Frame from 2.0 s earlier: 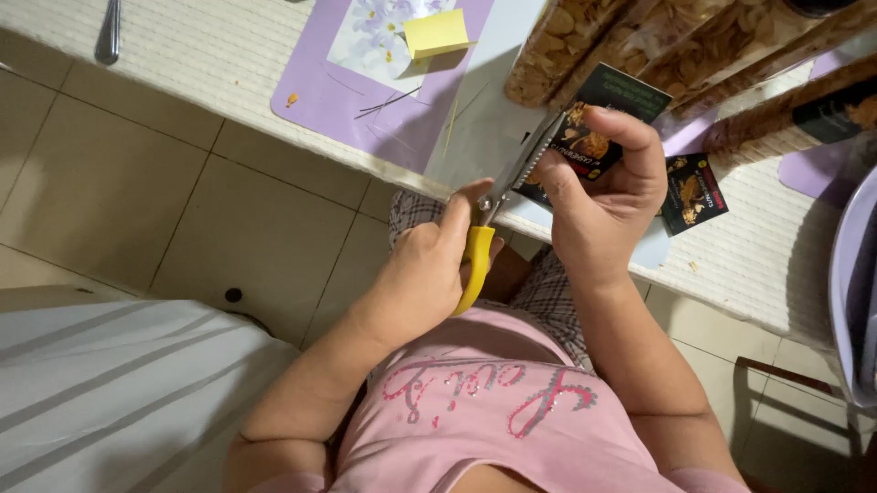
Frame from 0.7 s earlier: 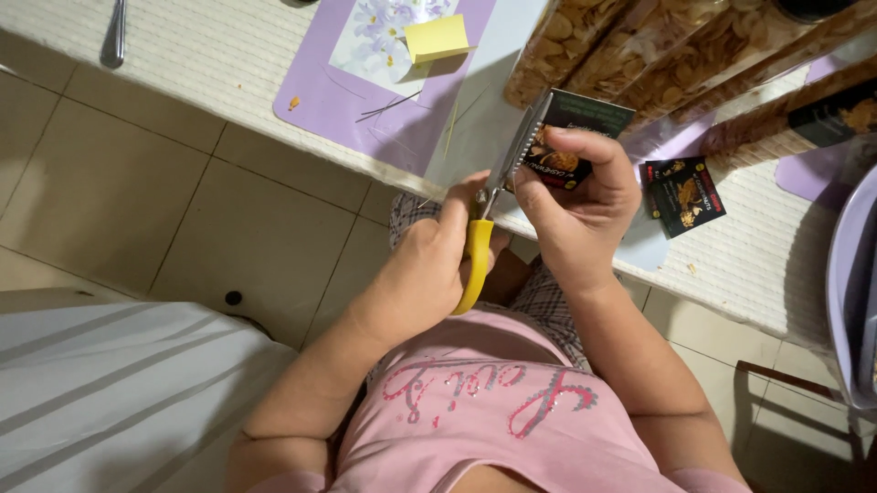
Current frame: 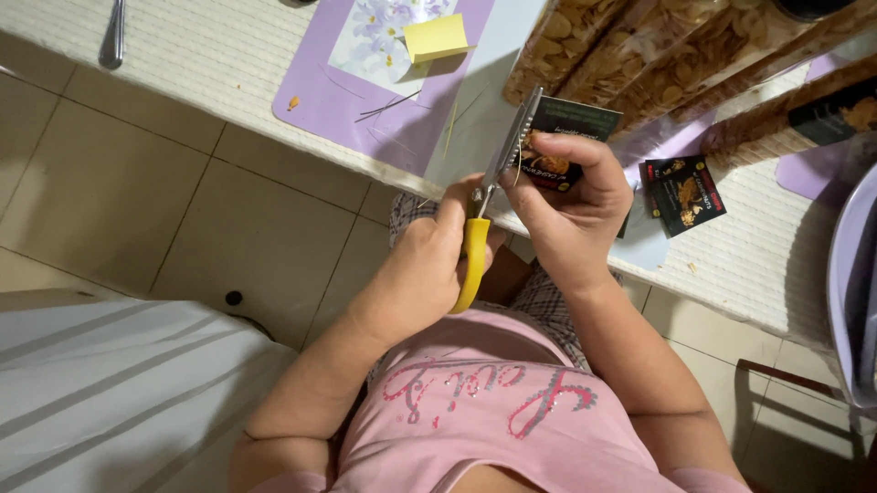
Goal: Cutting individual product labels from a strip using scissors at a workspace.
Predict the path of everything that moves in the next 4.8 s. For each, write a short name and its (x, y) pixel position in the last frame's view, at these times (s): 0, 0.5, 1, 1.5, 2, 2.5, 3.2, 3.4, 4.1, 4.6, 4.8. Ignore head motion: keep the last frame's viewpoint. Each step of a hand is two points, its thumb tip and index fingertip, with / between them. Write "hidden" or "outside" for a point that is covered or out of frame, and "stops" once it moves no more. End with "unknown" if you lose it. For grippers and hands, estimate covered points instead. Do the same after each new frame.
yellow-handled scissors: (480, 211) (425, 144) (434, 154) (487, 213) stops
black garlic chips label: (567, 142) (519, 158) (537, 140) (619, 108) (621, 117) (619, 120) (617, 123) (617, 124) (610, 125) (595, 134) (593, 134)
left hand: (490, 243)/(481, 177) (477, 170)/(451, 105) (490, 184)/(464, 136) (496, 249)/(493, 167) (500, 238)/(488, 170) (499, 242)/(493, 172) (496, 241)/(492, 174) (499, 241)/(494, 175) (500, 242)/(494, 177) (499, 239)/(488, 175) (493, 245)/(485, 181)
right hand: (513, 171)/(542, 147) (493, 187)/(573, 98) (509, 182)/(530, 143) (562, 145)/(599, 116) (562, 152)/(599, 126) (557, 151)/(596, 127) (565, 157)/(589, 133) (559, 152)/(589, 133) (548, 151)/(580, 134) (531, 157)/(563, 141) (531, 157)/(567, 130)

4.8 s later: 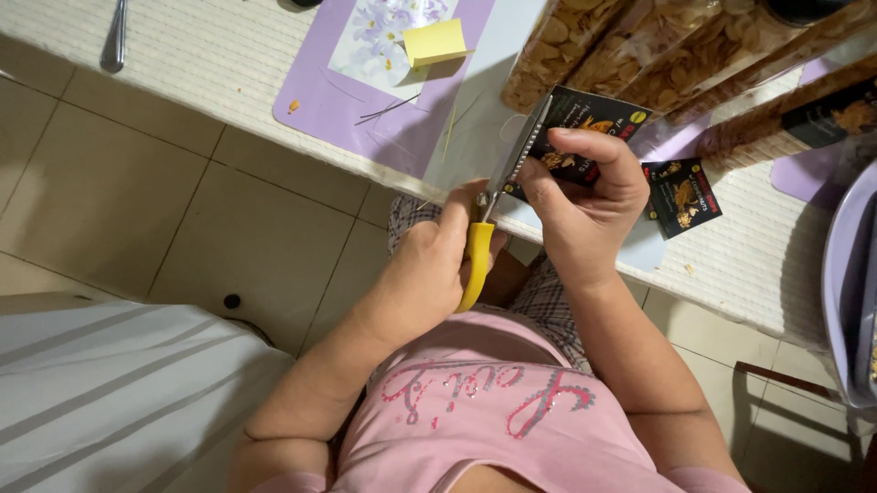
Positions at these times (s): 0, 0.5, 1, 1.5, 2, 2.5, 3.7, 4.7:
yellow-handled scissors: (484, 215) (483, 209) (427, 132) (479, 197) (486, 217) (483, 216) stops
black garlic chips label: (589, 137) (574, 141) (518, 171) (589, 129) (613, 117) (605, 116) (610, 128) (582, 140)
left hand: (491, 246)/(483, 183) (498, 238)/(485, 182) (477, 162)/(458, 115) (499, 226)/(488, 148) (482, 250)/(483, 167) (474, 246)/(481, 169) (467, 254)/(486, 175) (466, 252)/(483, 171)
right hand: (528, 160)/(564, 133) (518, 165)/(550, 138) (502, 211)/(545, 153) (549, 155)/(571, 127) (562, 156)/(596, 122) (553, 154)/(589, 120) (554, 153)/(609, 109) (538, 163)/(575, 129)

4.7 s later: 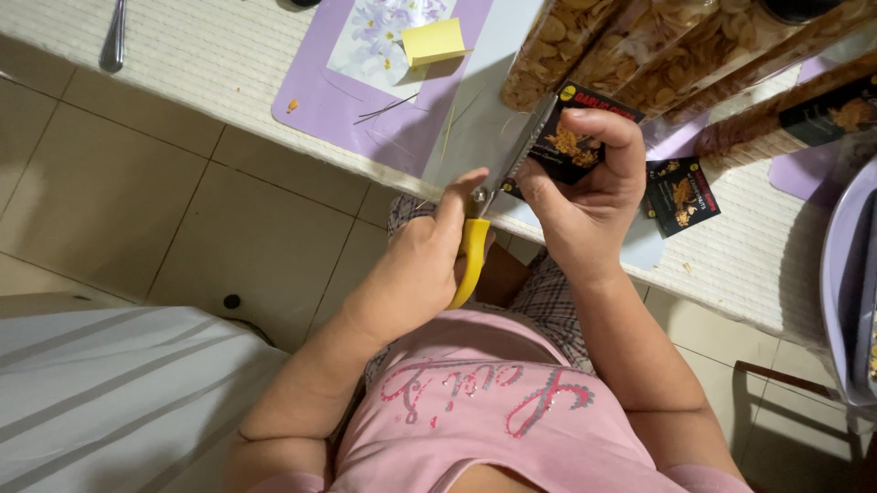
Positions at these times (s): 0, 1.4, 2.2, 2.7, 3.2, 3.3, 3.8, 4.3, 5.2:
yellow-handled scissors: (478, 212) (438, 148) (450, 152) (441, 155) (443, 149) (441, 155) (472, 183) (503, 230) (495, 226)
black garlic chips label: (580, 137) (701, 184) (702, 210) stops
black garlic chips label: (536, 182) (536, 182) (536, 182) (543, 162) (534, 191) (532, 191) (570, 193) (633, 155) (619, 152)
left hand: (464, 250)/(481, 169) (478, 179)/(489, 200) (490, 189)/(475, 129) (482, 191)/(464, 131) (504, 182)/(479, 121) (502, 183)/(477, 124) (530, 216)/(507, 148) (516, 258)/(517, 173) (483, 256)/(499, 174)
right hand: (536, 160)/(573, 126) (709, 195)/(750, 121) (605, 200)/(617, 162) (566, 168)/(573, 134) (535, 219)/(599, 115) (539, 219)/(584, 130) (557, 201)/(585, 149) (600, 173)/(664, 115) (568, 180)/(643, 113)

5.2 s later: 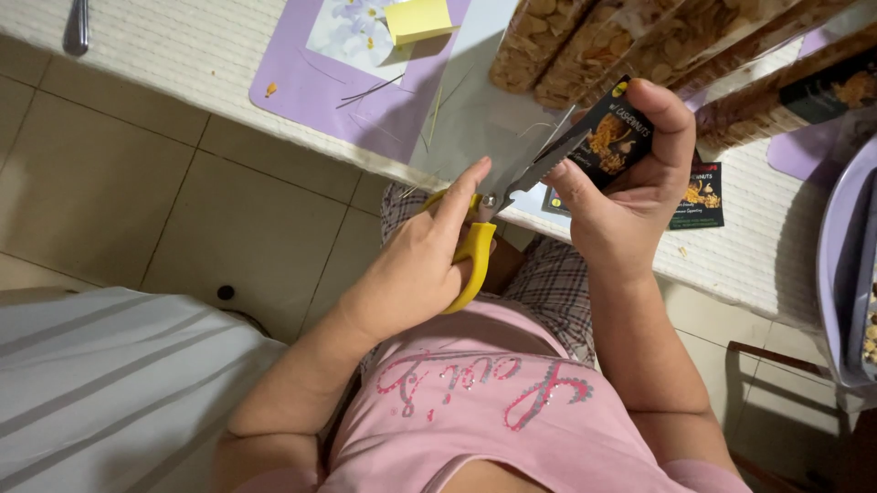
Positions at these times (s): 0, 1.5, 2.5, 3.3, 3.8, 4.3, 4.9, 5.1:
yellow-handled scissors: (484, 216) (482, 216) (477, 216) (476, 215) (476, 210) (475, 210) (435, 170) (397, 137)
black garlic chips label: (611, 137) (609, 137) (592, 139) (580, 146) (565, 149) (563, 148) (526, 148) (508, 172)
left hand: (472, 247)/(487, 161) (474, 244)/(486, 167) (466, 249)/(482, 168) (470, 243)/(482, 165) (477, 243)/(480, 160) (476, 240)/(483, 163) (477, 206)/(462, 137) (455, 170)/(429, 112)
right hand: (557, 168)/(636, 95) (549, 159)/(629, 102) (544, 162)/(626, 91) (537, 165)/(601, 102) (516, 170)/(583, 113) (522, 169)/(581, 110) (496, 172)/(585, 71) (507, 197)/(530, 76)

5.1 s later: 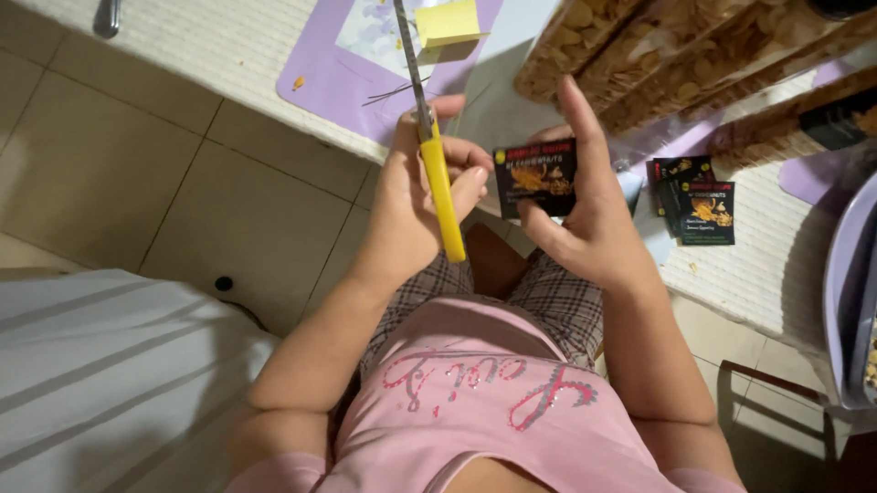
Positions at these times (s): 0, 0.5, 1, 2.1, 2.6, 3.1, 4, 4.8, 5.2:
yellow-handled scissors: (429, 137) (440, 135) (506, 212) (508, 210) (508, 212) (506, 213) (504, 209) (504, 202) (502, 200)
black garlic chips label: (536, 178) (560, 142) (634, 119) (637, 125) (638, 127) (633, 129) (615, 134) (597, 140) (592, 140)
left hand: (483, 173)/(463, 114) (505, 175)/(482, 116) (501, 252)/(505, 161) (501, 246)/(509, 159) (496, 251)/(509, 161) (492, 251)/(508, 163) (502, 244)/(507, 159) (511, 233)/(509, 154) (505, 241)/(516, 163)
right hand: (532, 202)/(565, 85) (519, 177)/(537, 147) (579, 154)/(621, 121) (576, 155)/(622, 127) (577, 154)/(615, 132) (574, 155)/(616, 130) (559, 159)/(590, 138) (540, 162)/(569, 144) (537, 159)/(568, 145)

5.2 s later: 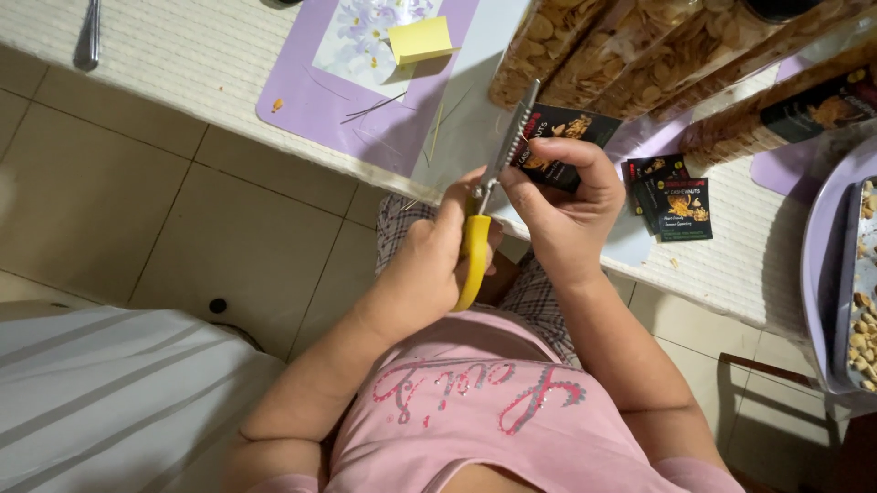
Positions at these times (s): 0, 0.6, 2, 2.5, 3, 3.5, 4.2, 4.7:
yellow-handled scissors: (480, 208) (428, 146) (492, 215) stops
black garlic chips label: (562, 147) (512, 148) (603, 113) (603, 113) (601, 114) (605, 118) (606, 119) (588, 129)
left hand: (485, 248)/(491, 172) (476, 172)/(452, 133) (493, 250)/(487, 156) (497, 243)/(488, 158) (493, 249)/(488, 156) (488, 247)/(488, 162) (492, 244)/(494, 168) (499, 247)/(493, 164)
right hand: (511, 167)/(539, 152) (525, 186)/(551, 145) (555, 152)/(606, 119) (554, 153)/(604, 120) (554, 154)/(602, 122) (548, 152)/(599, 127) (549, 150)/(598, 130) (538, 159)/(581, 138)

